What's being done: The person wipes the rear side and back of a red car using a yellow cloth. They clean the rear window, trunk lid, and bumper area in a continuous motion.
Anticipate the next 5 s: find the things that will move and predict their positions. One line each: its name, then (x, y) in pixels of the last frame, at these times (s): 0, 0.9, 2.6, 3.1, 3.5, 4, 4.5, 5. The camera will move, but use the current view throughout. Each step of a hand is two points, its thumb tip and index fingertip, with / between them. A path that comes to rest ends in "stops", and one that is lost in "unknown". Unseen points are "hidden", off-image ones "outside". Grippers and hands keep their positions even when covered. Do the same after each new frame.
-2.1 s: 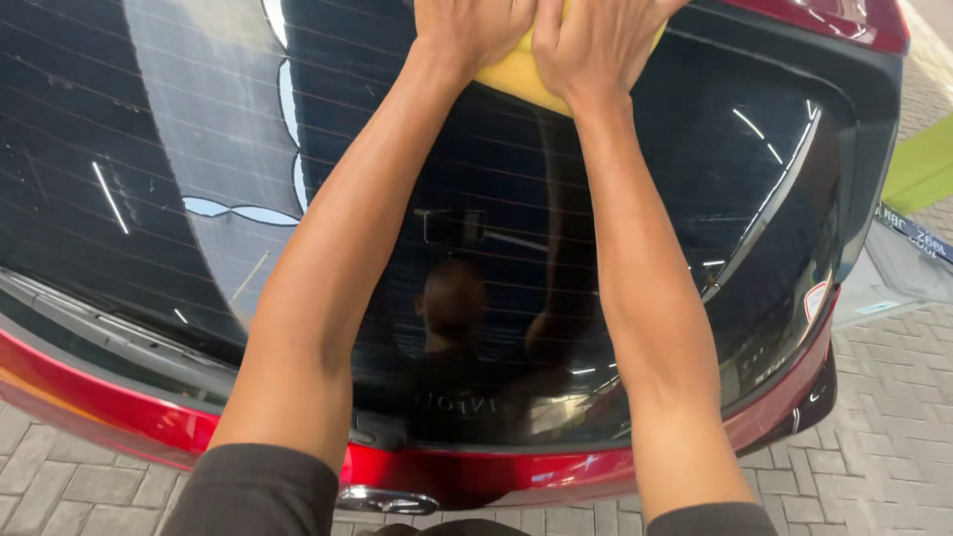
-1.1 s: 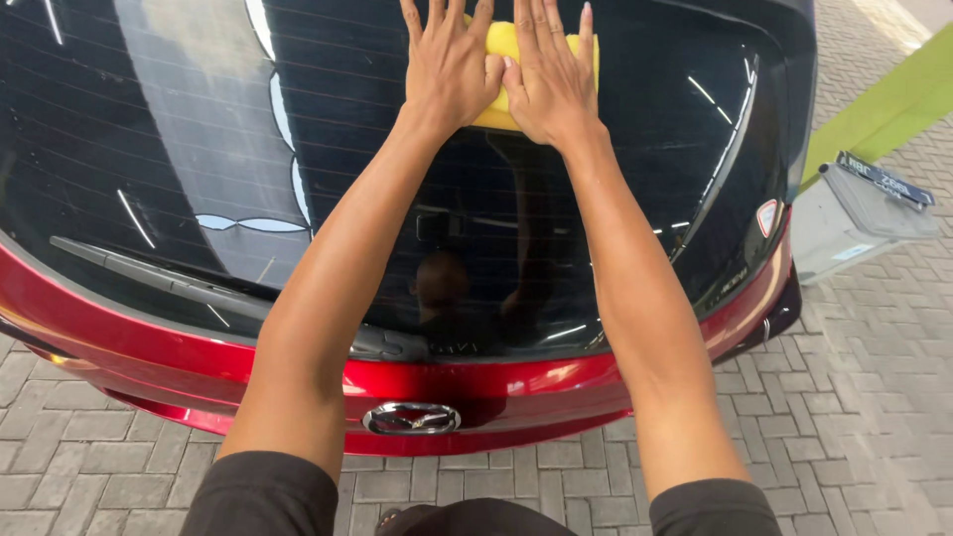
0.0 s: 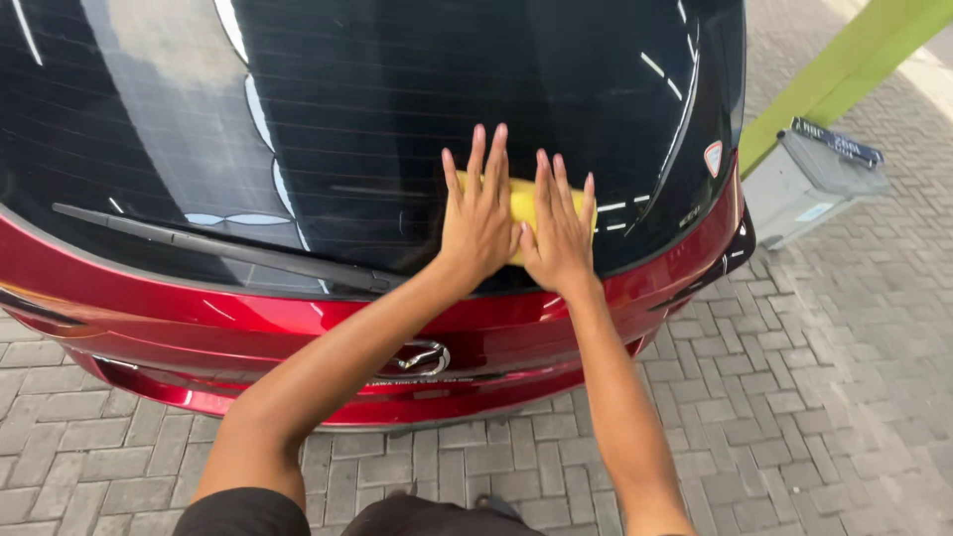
yellow cloth: (521, 217) (561, 201) outside (566, 20) (580, 73) (593, 136) (591, 214) (581, 256)
left hand: (523, 230)/(506, 155) (546, 199)/(550, 130) outside outside/(560, 1) (599, 39)/(577, 61) (613, 112)/(593, 125) (612, 197)/(599, 200) (597, 240)/(587, 245)
right hand: (524, 236)/(541, 169) (559, 202)/(556, 148) outside outside/(567, 21) (580, 54)/(576, 75) (590, 122)/(587, 135) (588, 201)/(584, 209) (575, 247)/(575, 246)

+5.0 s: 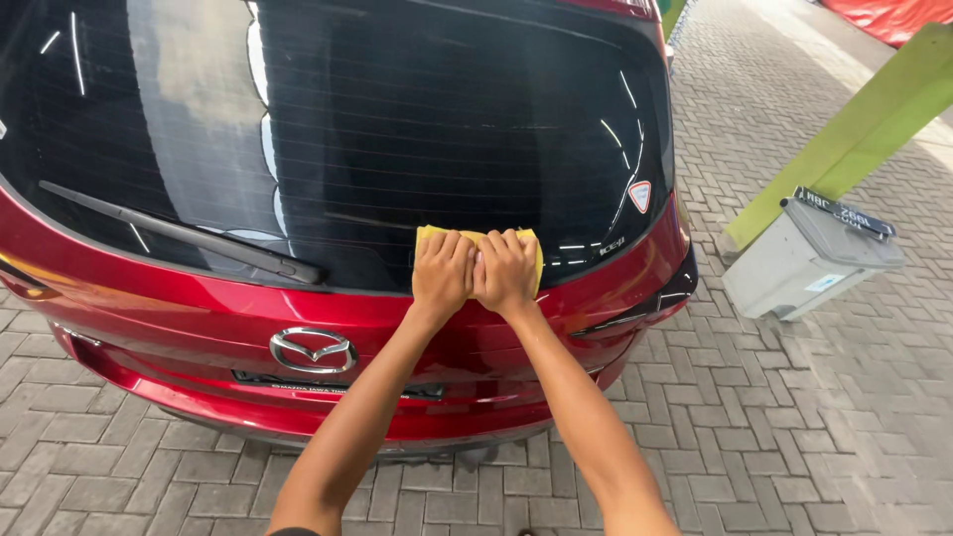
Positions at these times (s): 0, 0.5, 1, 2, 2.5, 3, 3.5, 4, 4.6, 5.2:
yellow cloth: (478, 262) (536, 250) (588, 164) (463, 46) (373, 107) (392, 189) (471, 262) (531, 250) (619, 208) (646, 126)
left hand: (483, 244)/(479, 250) (546, 237)/(540, 236) (603, 146)/(596, 147) (442, 14)/(437, 18) (350, 80)/(332, 95) (360, 192)/(354, 192) (461, 266)/(452, 260) (545, 248)/(537, 229) (645, 190)/(640, 183) (680, 91)/(671, 88)
right hand: (477, 255)/(481, 256) (536, 250)/(539, 242) (591, 162)/(595, 151) (435, 24)/outside (332, 97)/(329, 71) (366, 192)/(369, 167) (478, 264)/(482, 259) (558, 241)/(560, 244) (657, 202)/(648, 204) (665, 108)/(665, 107)

